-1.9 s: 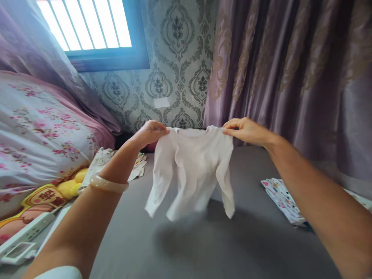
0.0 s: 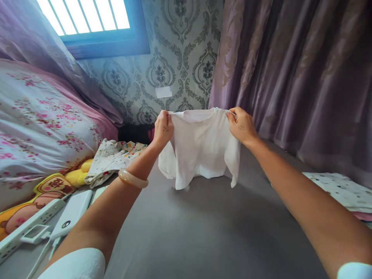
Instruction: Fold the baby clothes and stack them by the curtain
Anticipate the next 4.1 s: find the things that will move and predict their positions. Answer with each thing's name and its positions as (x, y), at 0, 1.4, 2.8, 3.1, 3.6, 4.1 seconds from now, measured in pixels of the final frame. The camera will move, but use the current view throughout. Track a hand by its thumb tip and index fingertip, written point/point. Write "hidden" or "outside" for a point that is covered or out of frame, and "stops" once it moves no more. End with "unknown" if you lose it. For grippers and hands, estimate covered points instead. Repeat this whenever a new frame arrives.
white long-sleeved baby shirt: (199, 146) (196, 184) (197, 195) (196, 194) (195, 191) (195, 187)
left hand: (168, 117)/(172, 118) (160, 135)/(163, 136) (181, 160)/(177, 160) (178, 157)/(178, 157) (170, 165)/(170, 162) (164, 186)/(160, 180)
right hand: (227, 111)/(226, 115) (225, 134)/(224, 137) (203, 158)/(204, 157) (202, 157)/(204, 157) (214, 159)/(216, 162) (236, 184)/(234, 175)

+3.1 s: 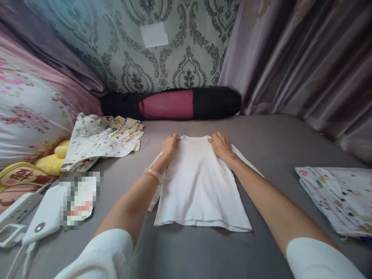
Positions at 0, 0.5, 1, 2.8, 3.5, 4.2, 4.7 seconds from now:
left hand: (179, 139)/(179, 139) (169, 149)/(168, 145) (161, 179)/(156, 170) (124, 150)/(124, 147) (142, 172)/(138, 175) (164, 197)/(153, 208) (162, 191)/(156, 192)
right hand: (210, 140)/(211, 139) (225, 143)/(226, 146) (254, 180)/(249, 165) (282, 147)/(279, 145) (260, 171)/(257, 172) (236, 211)/(248, 223) (241, 201)/(249, 210)

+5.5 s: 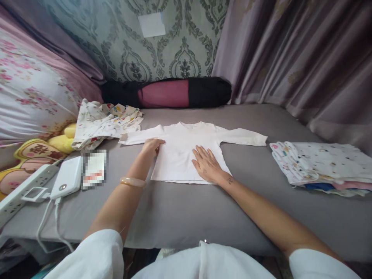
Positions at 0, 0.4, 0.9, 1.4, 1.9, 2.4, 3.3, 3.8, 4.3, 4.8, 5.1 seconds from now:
left hand: (165, 142)/(161, 140) (160, 143)/(161, 137) (210, 149)/(212, 145) (221, 156)/(216, 144) (194, 144)/(191, 138) (202, 149)/(197, 140) (199, 141)/(187, 137) (180, 142)/(173, 136) (187, 141)/(182, 136) (207, 149)/(203, 140) (210, 156)/(208, 145)
right hand: (194, 161)/(193, 150) (194, 162)/(193, 151) (224, 143)/(217, 142) (223, 140)/(219, 142) (196, 152)/(193, 140) (200, 128)/(202, 122) (199, 124)/(194, 123) (178, 131)/(175, 127) (192, 140)/(192, 133) (215, 138)/(218, 132) (218, 139)/(221, 133)

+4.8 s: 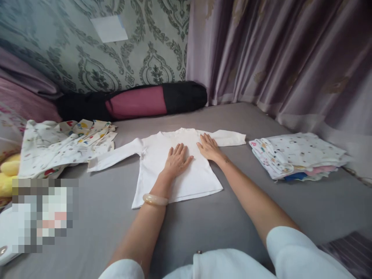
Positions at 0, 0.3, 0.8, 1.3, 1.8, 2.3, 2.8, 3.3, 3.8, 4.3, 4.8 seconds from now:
left hand: (191, 157)/(186, 147) (196, 164)/(192, 152) (211, 184)/(210, 166) (199, 151)/(202, 147) (200, 143)/(198, 136) (202, 142)/(197, 134) (204, 142)/(198, 131) (204, 143)/(197, 132) (170, 138)/(168, 135) (162, 137)/(166, 140) (163, 148)/(167, 139)
right hand: (198, 143)/(200, 136) (201, 143)/(203, 136) (221, 137)/(219, 131) (229, 139)/(236, 134) (230, 138)/(238, 134) (227, 129)/(230, 128) (218, 126)/(219, 124) (209, 125)/(213, 125) (189, 128)/(190, 127) (171, 130)/(169, 133) (188, 131)/(185, 129)

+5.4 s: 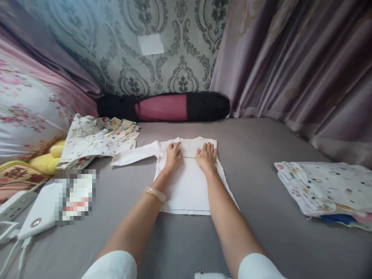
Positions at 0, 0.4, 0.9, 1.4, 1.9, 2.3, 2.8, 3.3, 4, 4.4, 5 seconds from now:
left hand: (179, 152)/(181, 143) (174, 151)/(179, 143) (174, 151)/(178, 143) (175, 151)/(178, 144) (176, 152)/(180, 147) (183, 152)/(182, 147) (185, 152)/(183, 146) (168, 151)/(169, 142) (167, 145)/(169, 142) (167, 145)/(169, 143) (159, 146)/(163, 145)
right hand: (200, 149)/(206, 144) (188, 150)/(191, 142) (193, 150)/(197, 143) (202, 147)/(210, 143) (209, 145)/(216, 142) (197, 143)/(203, 136) (196, 144)/(202, 137) (188, 145)/(193, 139) (173, 146)/(175, 140) (173, 147)/(174, 141) (170, 150)/(170, 144)

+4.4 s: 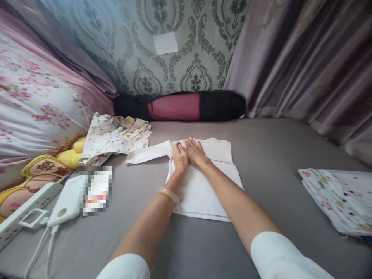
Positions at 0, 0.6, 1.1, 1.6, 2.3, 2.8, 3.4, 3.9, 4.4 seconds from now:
left hand: (179, 145)/(181, 143) (171, 146)/(175, 144) (147, 156)/(148, 155) (148, 157)/(150, 158) (143, 154)/(139, 155) (139, 155)/(128, 155) (138, 127)/(134, 126) (170, 122)/(168, 126) unknown
right hand: (185, 148)/(185, 141) (182, 150)/(181, 144) (181, 150)/(181, 143) (177, 152)/(179, 145) (177, 152)/(179, 145) (177, 152)/(178, 145) (173, 155)/(174, 147) (186, 143)/(182, 141) (204, 136)/(198, 143)

